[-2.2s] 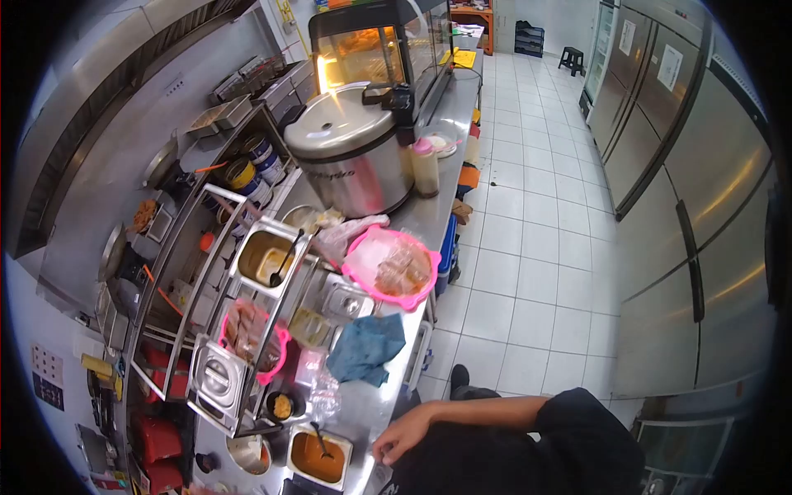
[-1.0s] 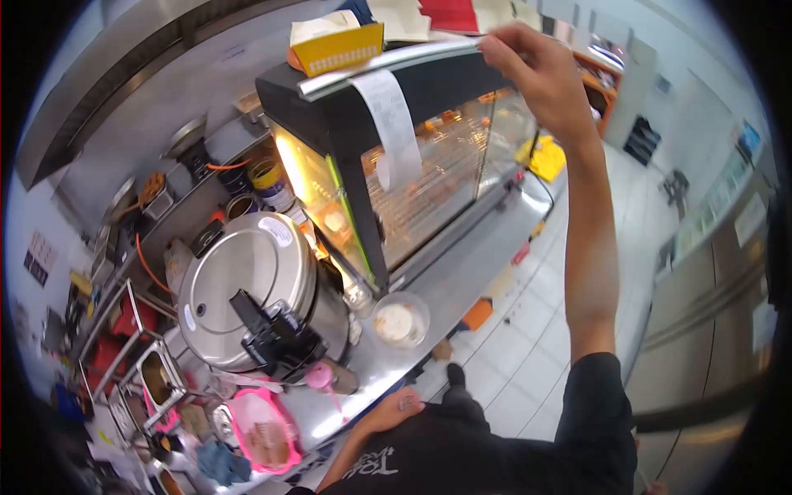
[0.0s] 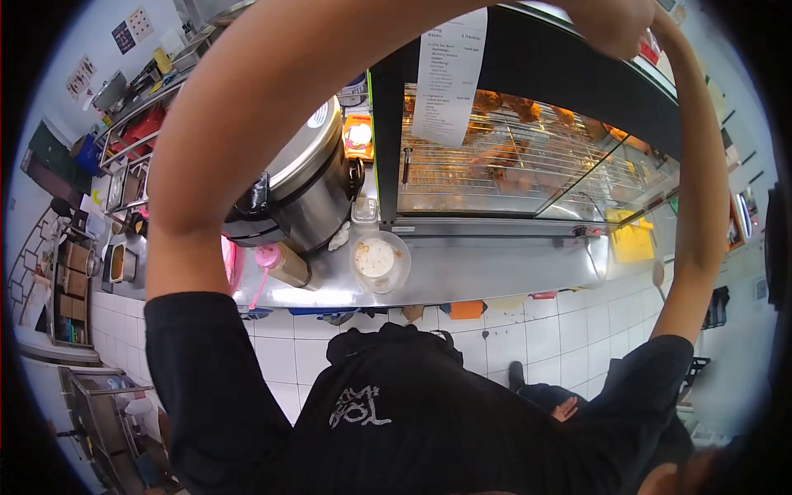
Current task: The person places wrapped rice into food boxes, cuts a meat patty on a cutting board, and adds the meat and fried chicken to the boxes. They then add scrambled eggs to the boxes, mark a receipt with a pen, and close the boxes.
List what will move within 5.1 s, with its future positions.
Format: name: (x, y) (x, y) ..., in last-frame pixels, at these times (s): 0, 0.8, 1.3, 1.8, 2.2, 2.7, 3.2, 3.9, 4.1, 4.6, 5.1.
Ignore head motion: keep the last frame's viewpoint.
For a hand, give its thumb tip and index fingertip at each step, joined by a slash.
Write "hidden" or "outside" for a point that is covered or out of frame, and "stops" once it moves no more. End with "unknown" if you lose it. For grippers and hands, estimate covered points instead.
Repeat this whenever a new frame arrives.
blue and orange food box: hidden (698, 242) (478, 275) (485, 265) (481, 278) (482, 276) (482, 255) stops
red food box: hidden hidden hidden hidden hidden hidden hidden (684, 69) (682, 64) (686, 71) (709, 98)
small clear plastic container: hidden hidden hidden hidden hidden hidden (426, 280) (422, 329) (522, 294) hidden hidden
left hand: (620, 67)/(609, 16) (605, 254)/(661, 191) (439, 245)/(445, 251) (461, 260)/(451, 260) (458, 267)/(448, 269) (459, 267)/(450, 269) (431, 282)/(431, 263) (437, 314)/(441, 325) (539, 306)/(537, 294) (702, 153)/(705, 136) (697, 150)/(700, 134)
right hand: outside (738, 330)/(741, 306) (529, 274)/(524, 268) (514, 266)/(514, 270) (513, 272)/(510, 276) (515, 268)/(512, 271) (529, 269)/(533, 271) (707, 124)/(703, 107) (712, 110)/(709, 98) (715, 123)/(708, 106) unknown

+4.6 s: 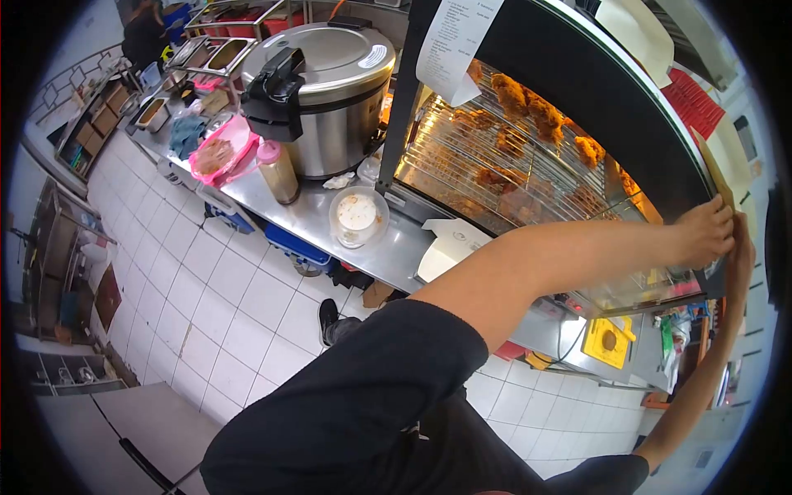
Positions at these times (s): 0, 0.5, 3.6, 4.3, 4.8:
red food box: (724, 161) (738, 190) hidden hidden (533, 314)
rice cooker lid: (317, 59) (317, 59) hidden hidden outside
white wrapped rice ball: hidden hidden (349, 117) (333, 78) (317, 38)

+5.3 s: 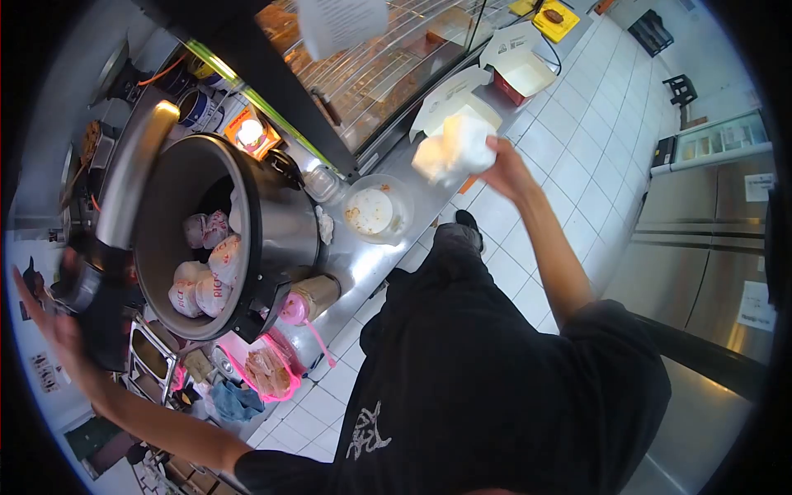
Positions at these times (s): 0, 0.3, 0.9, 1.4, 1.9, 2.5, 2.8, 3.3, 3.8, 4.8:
rice cooker lid: (126, 186) (182, 218) (216, 229) (216, 229) (216, 229) hidden hidden hidden hidden hidden
white wrapped rice ball: (438, 158) (454, 127) (452, 136) stops
white wrapped rice ball: (470, 141) (462, 116) (528, 68) (520, 72) (513, 76) stops
small clear plastic container: hidden (185, 332) (429, 186) (438, 239) (341, 255) hidden hidden hidden hidden hidden
right hand: (488, 133)/(458, 129) (469, 110)/(457, 108) (530, 56)/(524, 64) (516, 78)/(510, 75) (502, 121)/(496, 114) (561, 74)/(558, 78) (569, 15)/(568, 22) outside outside (585, 25)/(570, 25)

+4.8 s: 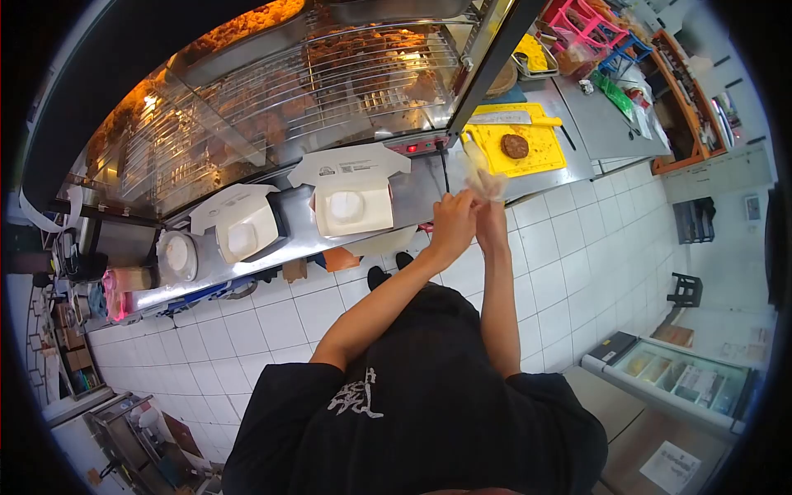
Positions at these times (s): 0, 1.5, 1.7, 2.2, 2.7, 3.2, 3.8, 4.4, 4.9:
fried chicken piece: hidden hidden (416, 87) (417, 80) (407, 89) (390, 188) (371, 211) stops
sliding glass door: (377, 87) (333, 80) (302, 100) (295, 98) (295, 98) (295, 98) (295, 98) (277, 129) (247, 140)
left hand: (480, 207)/(478, 204) (346, 304)/(348, 306) (349, 302)/(347, 309) (337, 334)/(345, 339) (339, 323)/(351, 326) (348, 333)/(362, 334) (320, 337)/(335, 339) (104, 273)/(105, 261) (101, 276)/(99, 264)
right hand: (496, 180)/(480, 171) (432, 99)/(445, 83) (412, 114)/(419, 90) (411, 85)/(417, 74) (419, 86)/(411, 74) (389, 194)/(385, 173) (401, 151)/(398, 146) (380, 84)/(396, 88) (376, 215)/(379, 196)

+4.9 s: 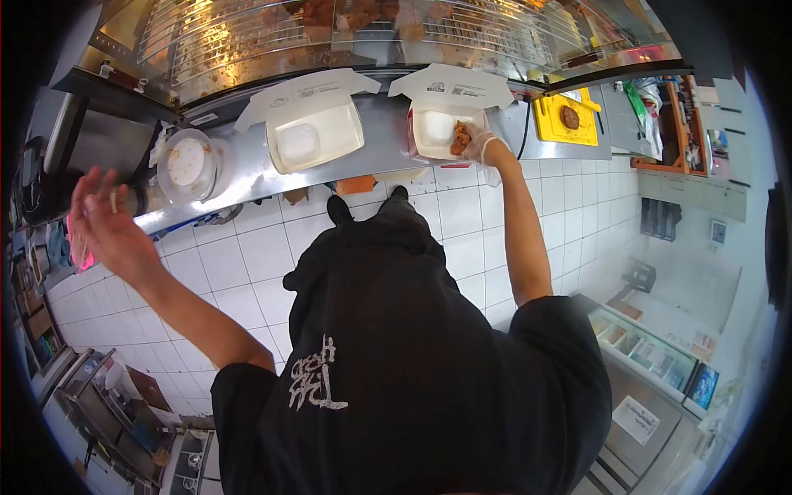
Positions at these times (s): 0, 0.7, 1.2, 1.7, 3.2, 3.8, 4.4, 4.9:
fried chicken piece: (460, 139) (448, 109) (174, 146) (170, 160) (159, 160) (172, 163) (179, 172) (182, 172)
left hand: (88, 196)/(83, 176) (205, 221)/(202, 219) (202, 182)/(165, 203) (207, 192)/(181, 204) (324, 252)/(329, 254) (381, 314)/(385, 314) (376, 312)/(368, 317) (371, 303)/(375, 300)
right hand: (463, 144)/(467, 127) (443, 127)/(445, 92) (171, 167)/(177, 126) (173, 179)/(169, 151) (158, 183)/(157, 149) (174, 179)/(160, 146) (175, 187)/(170, 166) (174, 169)/(159, 148)

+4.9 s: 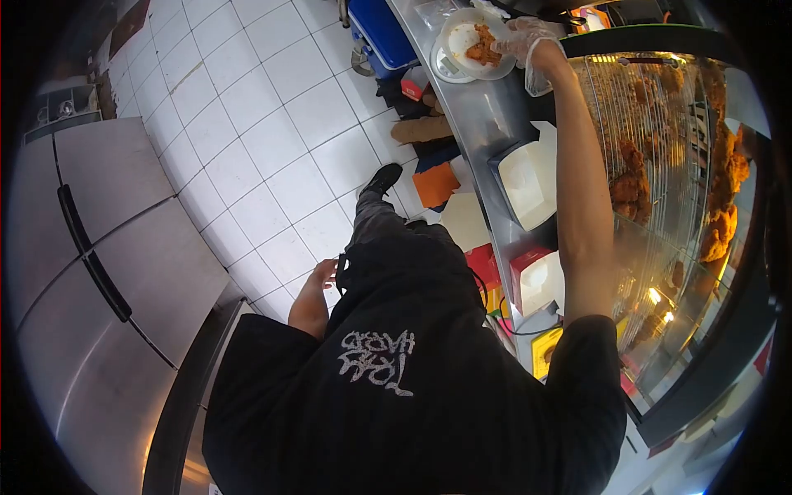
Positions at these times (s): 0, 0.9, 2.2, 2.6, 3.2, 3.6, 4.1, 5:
fried chicken piece: (483, 48) (481, 47) (503, 40) (503, 39) (479, 50) (479, 50) (477, 49) (491, 37)
right hand: (493, 43)/(508, 22) (477, 43)/(497, 27) (506, 27)/(507, 28) (503, 30)/(514, 25) (487, 37)/(501, 25) (495, 33)/(507, 20) (476, 35)/(493, 25) (489, 31)/(507, 21)

